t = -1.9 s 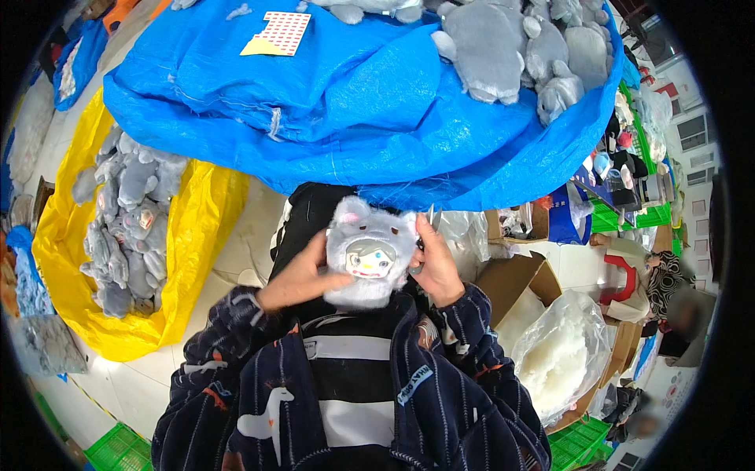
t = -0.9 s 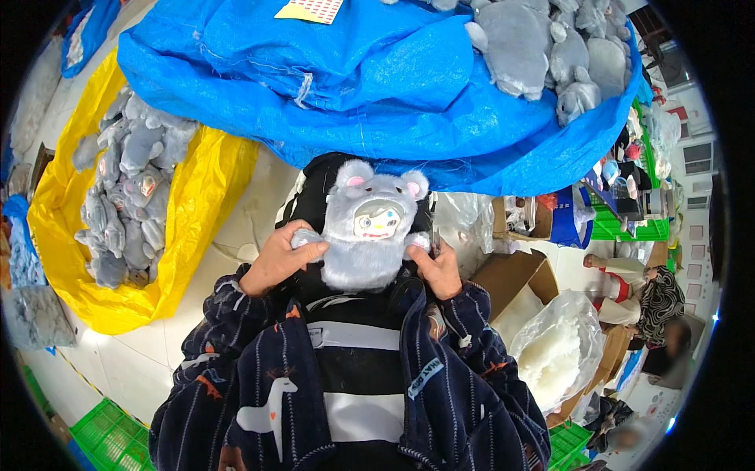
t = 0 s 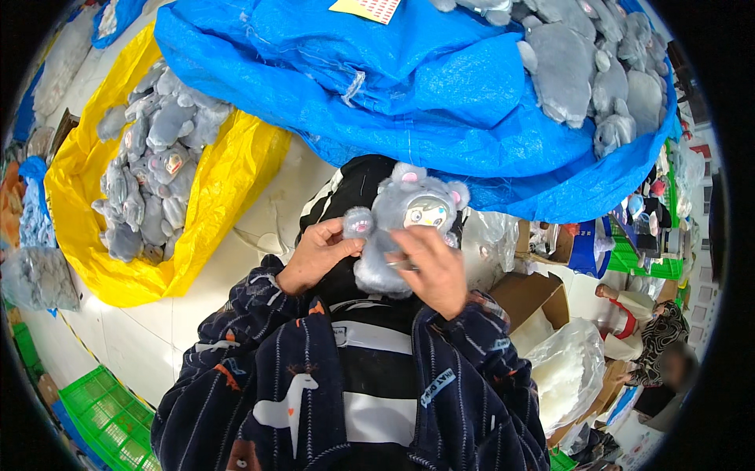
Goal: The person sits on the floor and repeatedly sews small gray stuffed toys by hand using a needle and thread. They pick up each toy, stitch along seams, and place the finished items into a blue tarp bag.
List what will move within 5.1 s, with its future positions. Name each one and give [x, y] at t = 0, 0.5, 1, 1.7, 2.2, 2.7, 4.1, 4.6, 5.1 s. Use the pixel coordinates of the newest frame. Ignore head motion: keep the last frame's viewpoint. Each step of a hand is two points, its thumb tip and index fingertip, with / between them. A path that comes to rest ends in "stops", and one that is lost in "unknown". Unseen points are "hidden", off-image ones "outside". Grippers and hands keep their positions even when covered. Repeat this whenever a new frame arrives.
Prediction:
gray plush bear toy: [403, 230] [400, 231] [390, 228] [392, 220] [391, 221] [390, 222] [408, 224] [413, 222] [404, 226]
small metal thread snips: [401, 263] [427, 228] [433, 259] [461, 266] [448, 248] [450, 244] [476, 255] [486, 242] [451, 228]
left hand: [360, 242]/[367, 230] [357, 238]/[365, 234] [337, 234]/[336, 218] [416, 268]/[434, 249] [414, 270]/[434, 251] [411, 270]/[432, 252] [412, 274]/[426, 260] [383, 199]/[380, 187] [400, 176]/[401, 156]
right hand: [397, 265]/[395, 233] [409, 228]/[418, 222] [414, 259]/[421, 240] [452, 265]/[464, 249] [444, 257]/[455, 240] [448, 254]/[460, 237] [463, 249]/[471, 233] [473, 231]/[475, 246] [426, 228]/[441, 211]

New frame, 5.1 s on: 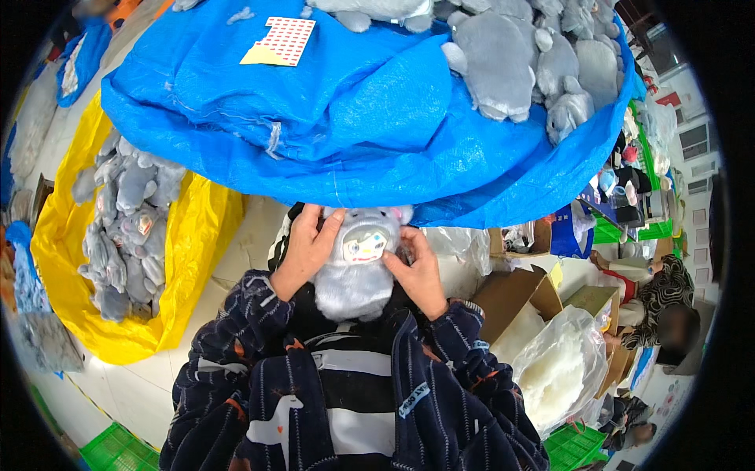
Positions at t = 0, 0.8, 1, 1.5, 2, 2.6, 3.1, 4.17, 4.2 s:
gray plush bear toy: [357, 259] [351, 272] [349, 275] [351, 262] [353, 249] [340, 250] [345, 260] [345, 257] [329, 259]
small metal thread snips: [407, 251] [420, 256] [416, 249] [416, 220] [397, 285] [396, 276] [401, 282] [358, 336] [347, 335]
left hand: [342, 212]/[339, 192] [329, 227]/[333, 226] [351, 254]/[337, 232] [319, 294]/[325, 283] [309, 264]/[322, 264] [322, 288]/[333, 276] [317, 292]/[327, 276] [321, 311]/[326, 279] [323, 316]/[328, 274]
right hand: [382, 255]/[394, 235] [385, 264]/[389, 244] [381, 258]/[384, 239] [393, 225]/[387, 215] [365, 300]/[365, 283] [369, 286]/[371, 284] [382, 273]/[382, 283] [355, 330]/[352, 314] [346, 335]/[337, 319]

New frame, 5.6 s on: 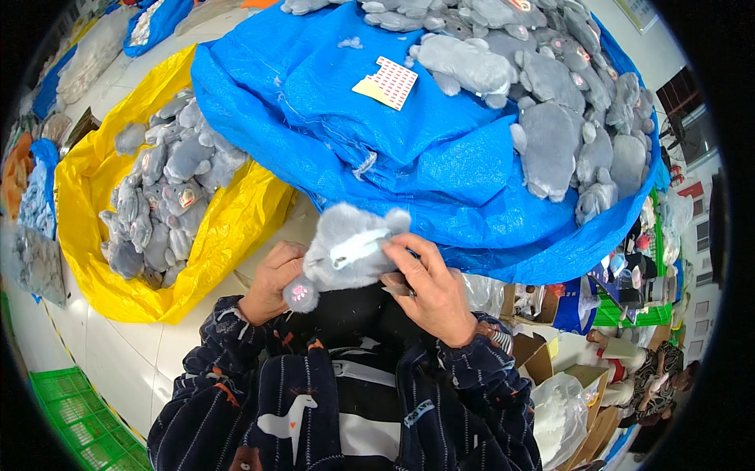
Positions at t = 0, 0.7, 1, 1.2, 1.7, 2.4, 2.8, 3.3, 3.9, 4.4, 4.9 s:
gray plush bear toy: [549, 147] [554, 149] [550, 149] [560, 161] [380, 271] [398, 293] [401, 306] [407, 275] [397, 299] [394, 311] [413, 316]
small metal thread snips: [398, 286] hidden hidden hidden [440, 312] [432, 325] [428, 322] [462, 319] [459, 304] [467, 307] [473, 315]
left hand: [316, 287]/[321, 263] [135, 323]/[153, 281] [165, 437]/[208, 446] [233, 413]/[302, 402] [361, 282]/[365, 258] [370, 306]/[382, 278] [374, 322]/[390, 291] [373, 305]/[384, 269] [382, 289]/[389, 261] [375, 283]/[378, 280] [402, 327]/[408, 295]
right hand: [392, 278]/[389, 249] [552, 185]/[567, 181] [552, 179]/[554, 183] [582, 188]/[580, 197] [419, 316]/[431, 292] [430, 312]/[429, 301] [427, 325]/[427, 311] [433, 313]/[462, 284] [430, 307]/[436, 287] [440, 300]/[438, 297] [452, 301]/[457, 282]

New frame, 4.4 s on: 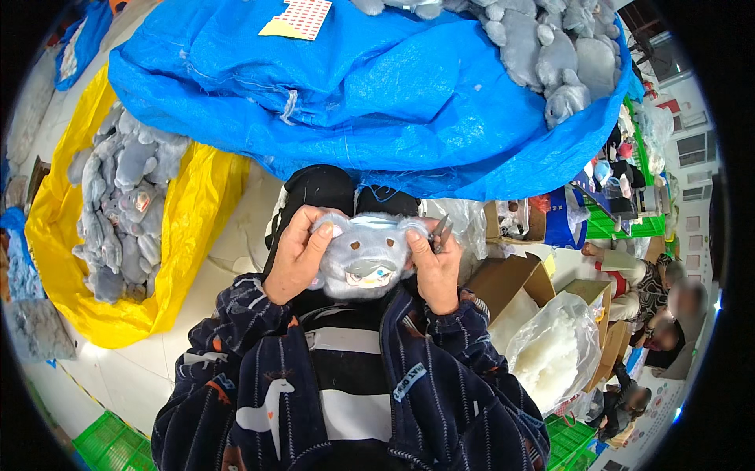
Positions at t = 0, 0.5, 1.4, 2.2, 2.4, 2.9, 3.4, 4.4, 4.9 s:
gray plush bear toy: [365, 254] [385, 255] [404, 271] [356, 258] [358, 242] [358, 243] [360, 247] [357, 239] [358, 239]
small metal thread snips: [441, 233] [447, 242] [402, 291] [424, 242] [429, 231] [402, 233] [394, 234] [448, 246] [414, 256]
left hand: [330, 229]/[334, 224] [373, 270]/[371, 234] [386, 288]/[396, 256] [349, 244]/[353, 226] [339, 227]/[332, 190] [337, 212]/[345, 202] [345, 216]/[354, 209] [325, 197]/[335, 193] [319, 257]/[320, 248]
right hand: [409, 232]/[407, 229] [418, 230]/[420, 206] [406, 283]/[410, 274] [367, 219]/[373, 213] [403, 225]/[406, 221] [395, 241]/[398, 218] [393, 246]/[398, 218] [432, 235]/[434, 232] [404, 258]/[405, 242]

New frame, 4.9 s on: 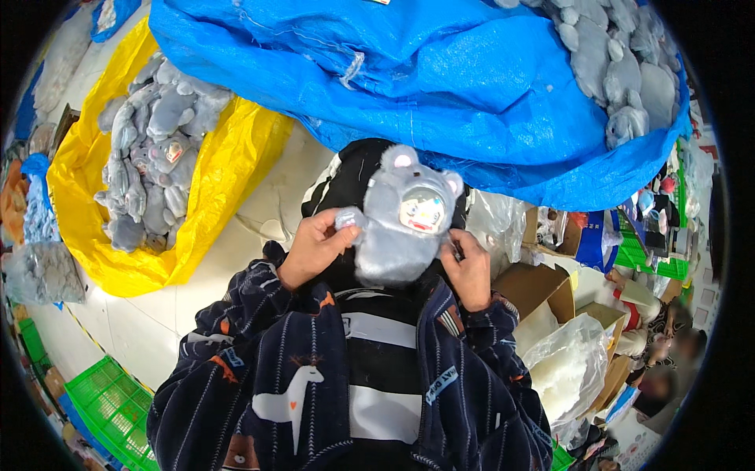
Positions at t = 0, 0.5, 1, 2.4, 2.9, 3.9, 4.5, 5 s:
gray plush bear toy: [402, 220] [405, 217] [406, 216] [406, 221] [399, 216] [405, 218] [405, 218] [416, 199]
small metal thread snips: [455, 248] [392, 232] [377, 229] [498, 222] [477, 235] [485, 255] [468, 260] [452, 264]
left hand: [360, 233]/[361, 224] [373, 238]/[382, 231] [377, 240]/[382, 238] [365, 231]/[373, 227] [376, 246]/[382, 229] [365, 226]/[372, 212] [366, 260]/[361, 265] [397, 252]/[396, 269]
right hand: [445, 248]/[449, 232] [396, 244]/[401, 208] [389, 240]/[383, 206] [479, 216]/[477, 215] [465, 232]/[474, 223] [467, 245]/[467, 235] [462, 258]/[458, 254] [433, 262]/[430, 266]

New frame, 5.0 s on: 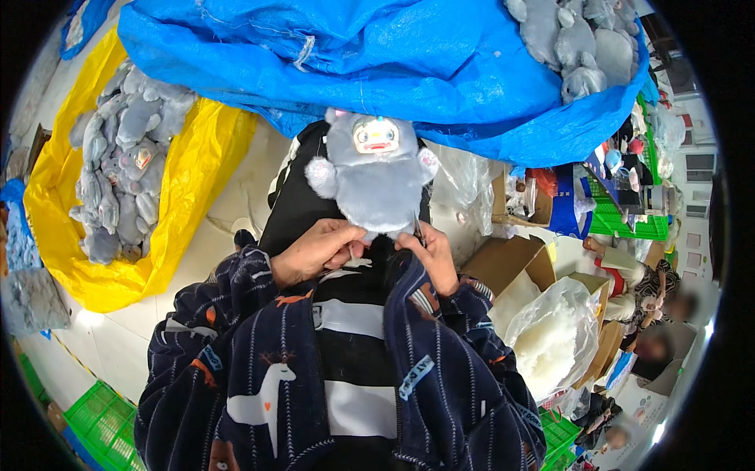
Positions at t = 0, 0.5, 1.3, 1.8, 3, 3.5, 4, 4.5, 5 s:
gray plush bear toy: [376, 174] [349, 168] [363, 177] [260, 205] hidden hidden hidden hidden hidden
gray plush bear toy: [584, 82] [584, 82] [584, 82] [584, 82] [343, 192] [357, 172] [382, 210] [375, 230] [369, 239]
small metal thread snips: [420, 234] [436, 232] [417, 253] [379, 213] [431, 193] [428, 209] [411, 270] [408, 246] [383, 259]
left hand: [362, 227]/[364, 245] [362, 245]/[345, 245] [345, 227]/[338, 195] [198, 189]/[197, 178] [316, 162]/[335, 155] [325, 180]/[339, 171] [345, 227]/[352, 192] [340, 244]/[349, 218] [359, 237]/[357, 242]
right hand: [400, 235]/[398, 239] [409, 227]/[417, 219] [403, 245]/[401, 226] [367, 219]/[366, 182] [400, 203]/[388, 171] [390, 218]/[402, 204] [414, 252]/[403, 226] [406, 244]/[402, 227] [381, 256]/[382, 244]

